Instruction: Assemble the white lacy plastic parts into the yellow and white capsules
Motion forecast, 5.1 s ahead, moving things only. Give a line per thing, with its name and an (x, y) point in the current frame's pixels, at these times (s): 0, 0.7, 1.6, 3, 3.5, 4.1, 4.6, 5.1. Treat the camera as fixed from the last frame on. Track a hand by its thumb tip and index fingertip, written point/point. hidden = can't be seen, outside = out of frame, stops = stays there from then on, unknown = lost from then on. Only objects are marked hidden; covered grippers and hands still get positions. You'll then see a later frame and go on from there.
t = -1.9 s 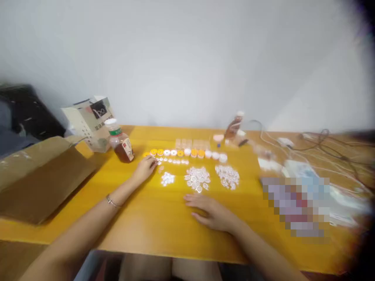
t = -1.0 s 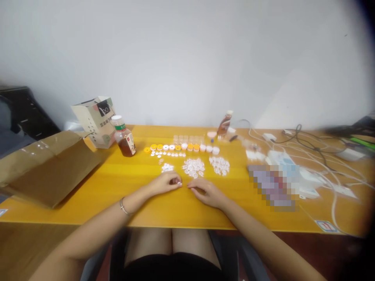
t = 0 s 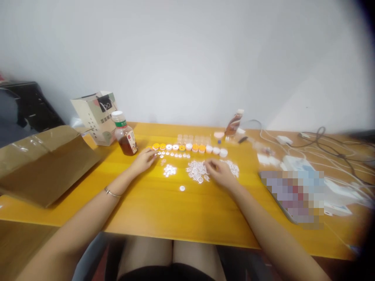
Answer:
yellow capsule disc: (149, 149) (149, 149) (183, 179) (182, 187) stops
tiny clear plastic part: hidden hidden hidden hidden (163, 163) (182, 184) hidden hidden
left hand: (156, 157)/(160, 155) (148, 151)/(151, 147) (174, 181)/(179, 184) (162, 165)/(163, 165) (163, 164)/(164, 165) (181, 184)/(181, 185) (181, 185)/(181, 186) (179, 188)/(183, 188)
right hand: (206, 164)/(206, 170) (204, 167)/(205, 173) (204, 169)/(202, 174) (200, 174)/(200, 179) (198, 176)/(198, 181) (185, 192)/(183, 182) stops

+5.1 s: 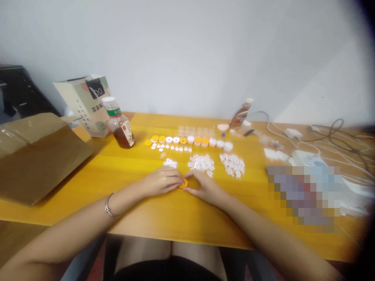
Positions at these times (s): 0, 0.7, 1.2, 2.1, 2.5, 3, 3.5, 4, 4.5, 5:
small white plastic plug: hidden hidden hidden hidden hidden (169, 161) (179, 174) (181, 175) (182, 176) (184, 177)
left hand: (180, 185)/(184, 184) (176, 185)/(184, 184) (176, 185)/(184, 184) (178, 189)/(182, 187) (166, 161)/(171, 158) (169, 164)/(172, 161) (176, 178)/(182, 174) (182, 176)/(186, 177) stops
right hand: (185, 188)/(185, 180) (186, 187)/(184, 181) (186, 187)/(184, 183) (186, 187)/(186, 188) (186, 185)/(184, 183) (189, 182)/(185, 176) (189, 181)/(185, 175) (191, 183)/(187, 185) stops

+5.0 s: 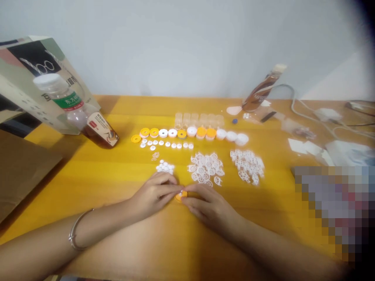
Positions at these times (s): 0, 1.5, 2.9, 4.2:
small white plastic plug: hidden (169, 173) (179, 196) hidden
left hand: (177, 192)/(187, 189) (164, 177)/(168, 172) (176, 193)/(179, 194) (172, 206)/(183, 200)
right hand: (189, 202)/(184, 203) (191, 201)/(184, 202) (187, 199)/(182, 193) (188, 201)/(180, 195)

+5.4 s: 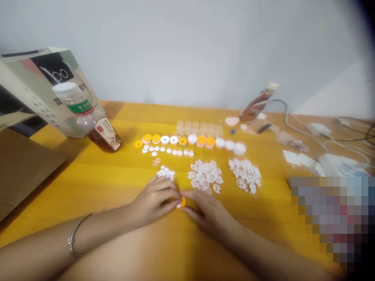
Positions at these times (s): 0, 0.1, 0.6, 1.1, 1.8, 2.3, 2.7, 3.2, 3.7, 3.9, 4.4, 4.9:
yellow capsule disc: (183, 201) (182, 201) (186, 204) (185, 202) (186, 201) (187, 197) (188, 195) (187, 194) (189, 197) (189, 198) (189, 201) (189, 203)
white capsule cap: (192, 139) (192, 139) (192, 139) (192, 139) (194, 142) (171, 177) (176, 187) (179, 191) (182, 196) (183, 198) (182, 201) (182, 205)
small white plastic plug: hidden hidden hidden (185, 198) (187, 197) (191, 197) (188, 191) (188, 191) hidden hidden hidden hidden
small white plastic plug: (179, 206) (178, 206) (182, 209) (185, 206) (185, 204) (186, 201) (187, 200) (187, 199) hidden hidden hidden hidden
left hand: (177, 200)/(181, 201) (178, 200)/(181, 200) (179, 202)/(183, 202) (185, 160)/(188, 158) (190, 145)/(189, 145) (166, 179)/(173, 167) (171, 193)/(177, 180) (174, 196)/(181, 183) (178, 205)/(186, 190) (179, 206)/(188, 191) (180, 210)/(189, 193) (179, 214)/(190, 196)
right hand: (186, 208)/(181, 200) (186, 208)/(180, 200) (184, 214)/(182, 199) (186, 213)/(184, 195) (187, 213)/(186, 195) (189, 209)/(188, 191) (190, 205)/(187, 189) (189, 204)/(186, 188) (187, 207)/(184, 191) (187, 209)/(183, 193) (187, 209)/(187, 194) (187, 211)/(188, 195)

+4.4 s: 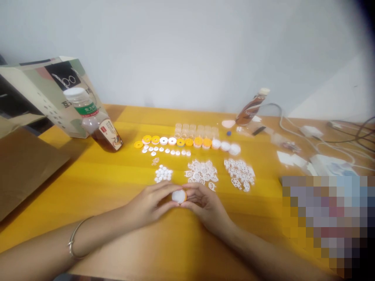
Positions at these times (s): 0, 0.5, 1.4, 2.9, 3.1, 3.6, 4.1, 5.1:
white capsule cap: (179, 196) (179, 199) (175, 202) (180, 207) stops
white lacy plastic wheel: hidden hidden hidden hidden (183, 191) (172, 182) (175, 184) (179, 180)
left hand: (177, 204)/(185, 188) (176, 208)/(186, 191) (173, 208)/(182, 197) (177, 203)/(183, 192) (179, 198)/(181, 193) (174, 185)/(174, 185) (176, 189)/(177, 186) (177, 188)/(178, 181)
right hand: (183, 204)/(184, 190) (183, 205)/(184, 191) (198, 185)/(199, 182) (199, 197)/(193, 199) (192, 206)/(185, 206) (202, 181)/(202, 181) (192, 184)/(192, 186) (200, 175)/(202, 173)

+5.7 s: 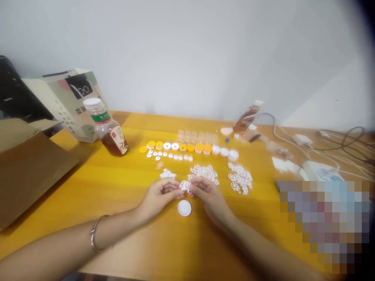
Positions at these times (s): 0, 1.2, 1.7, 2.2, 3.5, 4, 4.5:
white lacy plastic wheel: (184, 186) (186, 189) (189, 187) (207, 179) (192, 186) stops
white lacy plastic wheel: (187, 185) (187, 189) (189, 187) (207, 179) (192, 186) stops
white lacy plastic wheel: hidden hidden hidden (192, 177) (187, 179) (189, 183) (190, 186)
left hand: (182, 192)/(180, 187) (185, 196)/(184, 193) (186, 200)/(186, 195) (189, 172)/(195, 172) (185, 180)/(188, 174) (187, 184)/(191, 180) (187, 186)/(193, 181)
right hand: (190, 187)/(191, 184) (189, 189)/(192, 184) (187, 189)/(188, 187) (212, 175)/(214, 173) (192, 192)/(192, 186) stops

